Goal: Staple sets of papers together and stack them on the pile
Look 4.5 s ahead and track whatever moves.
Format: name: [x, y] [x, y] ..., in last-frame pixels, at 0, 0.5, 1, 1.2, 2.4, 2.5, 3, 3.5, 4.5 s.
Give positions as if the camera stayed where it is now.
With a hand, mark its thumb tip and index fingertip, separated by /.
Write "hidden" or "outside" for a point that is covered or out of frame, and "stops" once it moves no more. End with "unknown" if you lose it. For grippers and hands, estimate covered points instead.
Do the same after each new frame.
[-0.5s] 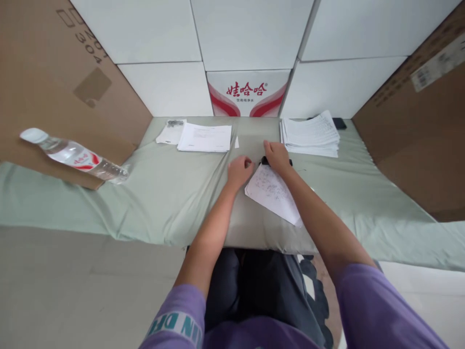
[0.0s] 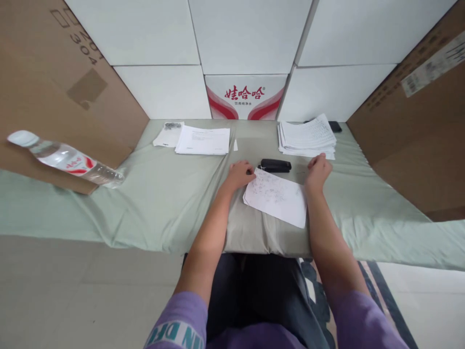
paper set with handwritten scribbles: [276, 198] [271, 193] [269, 188] [267, 179] [271, 152] [276, 148] [294, 138] [307, 131] [307, 133]
left hand: [253, 175]/[252, 176] [247, 174]/[251, 164] [247, 165]/[246, 162] [241, 159]/[239, 157] [236, 152]/[238, 154] stops
right hand: [329, 147]/[314, 164] [312, 148]/[302, 165] [308, 149]/[301, 166] [299, 153]/[296, 162] [298, 154]/[297, 161] [305, 152]/[304, 158] unknown

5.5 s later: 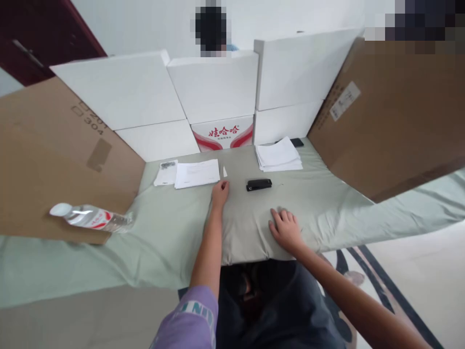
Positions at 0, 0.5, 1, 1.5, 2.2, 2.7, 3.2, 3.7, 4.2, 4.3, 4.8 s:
paper set with sparse printed text: [198, 173] [198, 173] [198, 173] [198, 173] [198, 173] [197, 173] [215, 183] [242, 171] [241, 171] [241, 171] [237, 175]
left hand: [227, 183]/[229, 184] [226, 183]/[228, 184] [227, 186]/[227, 184] [226, 186]/[221, 179] [225, 187]/[219, 178] [213, 185]/[212, 178] [230, 192]/[231, 193] [212, 184]/[209, 173] [212, 184]/[212, 178] [211, 182]/[212, 180] [204, 181]/[204, 178]
right hand: [271, 222]/[272, 211] [270, 222]/[272, 211] [270, 223]/[271, 212] [271, 222]/[272, 213] [271, 222]/[272, 212] [271, 221]/[271, 213] [230, 183]/[227, 188] [241, 178]/[238, 174] [240, 178]/[237, 174] [239, 178]/[237, 175] [242, 178]/[240, 175]

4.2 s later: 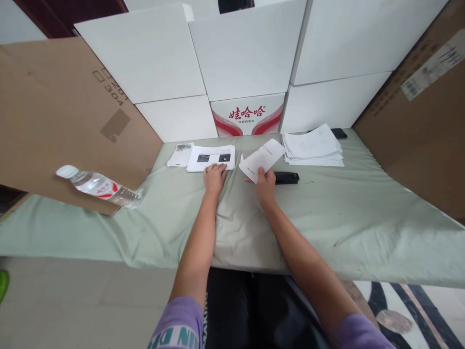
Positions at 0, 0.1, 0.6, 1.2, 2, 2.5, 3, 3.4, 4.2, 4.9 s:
paper set with sparse printed text: [262, 159] [262, 159] [257, 164] [267, 160] [226, 176] [222, 172] [223, 170] [229, 172] [237, 176] [238, 188]
left hand: [226, 171]/[227, 165] [225, 169]/[227, 167] [218, 167]/[219, 164] [216, 167]/[218, 165] [198, 171]/[196, 174] [207, 171]/[205, 172] [203, 172]/[204, 165] [207, 176]/[205, 171] [220, 174]/[220, 170] [215, 175]/[218, 179]
right hand: [261, 165]/[257, 162] [260, 166]/[256, 163] [262, 166]/[261, 163] [259, 166]/[260, 157] [240, 184]/[243, 177] [243, 180]/[243, 174] [246, 173]/[256, 154] [254, 177]/[248, 174] [254, 182]/[252, 180] [260, 181]/[260, 183]

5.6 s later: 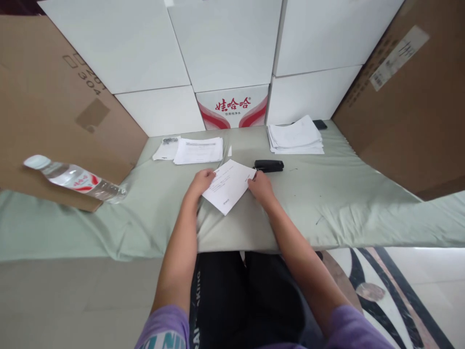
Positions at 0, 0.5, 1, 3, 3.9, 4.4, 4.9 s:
left hand: [216, 173]/[214, 180] [218, 173]/[218, 178] [217, 174]/[218, 179] [260, 151]/[267, 155] [271, 156]/[267, 156] [268, 152]/[265, 158] [252, 148]/[256, 146]
right hand: [251, 180]/[251, 177] [259, 178]/[262, 169] [273, 167]/[276, 163] unknown

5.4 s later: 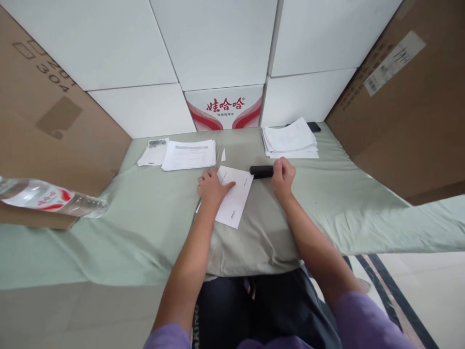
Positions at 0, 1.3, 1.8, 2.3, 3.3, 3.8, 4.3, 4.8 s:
paper set with sparse printed text: [229, 196] [220, 175] [217, 177] [215, 166] [292, 137] stops
left hand: [234, 182]/[216, 171] [202, 163]/[202, 158] [202, 164]/[202, 161] [201, 162]/[199, 169] [210, 164]/[215, 165] [205, 162]/[208, 166] [209, 172]/[208, 161] [192, 161]/[195, 163]
right hand: [278, 157]/[280, 170] [245, 182]/[236, 176] [246, 179]/[239, 173] [243, 180]/[240, 178] [301, 144]/[301, 142] [298, 144]/[297, 146] [219, 172]/[218, 171] [217, 168]/[218, 170]

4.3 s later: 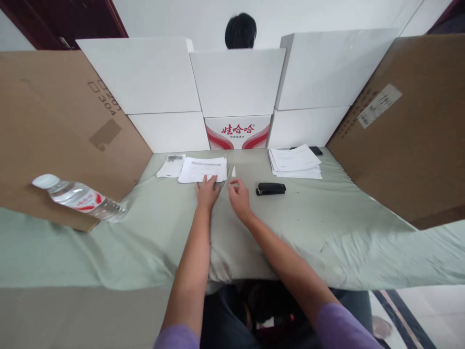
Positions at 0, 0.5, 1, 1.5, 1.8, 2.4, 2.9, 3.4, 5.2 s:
paper set with gray printed band: [203, 169] [206, 170] [246, 160] [250, 170] [230, 178] [219, 176] [220, 183] [226, 182] [226, 199]
left hand: [220, 186]/[220, 177] [208, 176]/[210, 177] [218, 180]/[217, 174] [217, 180]/[218, 179] [221, 188]/[222, 187] [206, 178]/[193, 169] [207, 178]/[201, 170] [206, 176]/[203, 174] [220, 188]/[220, 185]
right hand: [231, 187]/[230, 186] [229, 183]/[229, 185] [248, 175]/[251, 166] [249, 176]/[248, 171] [234, 186]/[229, 184] [232, 186]/[228, 181] [235, 186]/[235, 184] [241, 178]/[239, 179] [242, 182]/[245, 186]

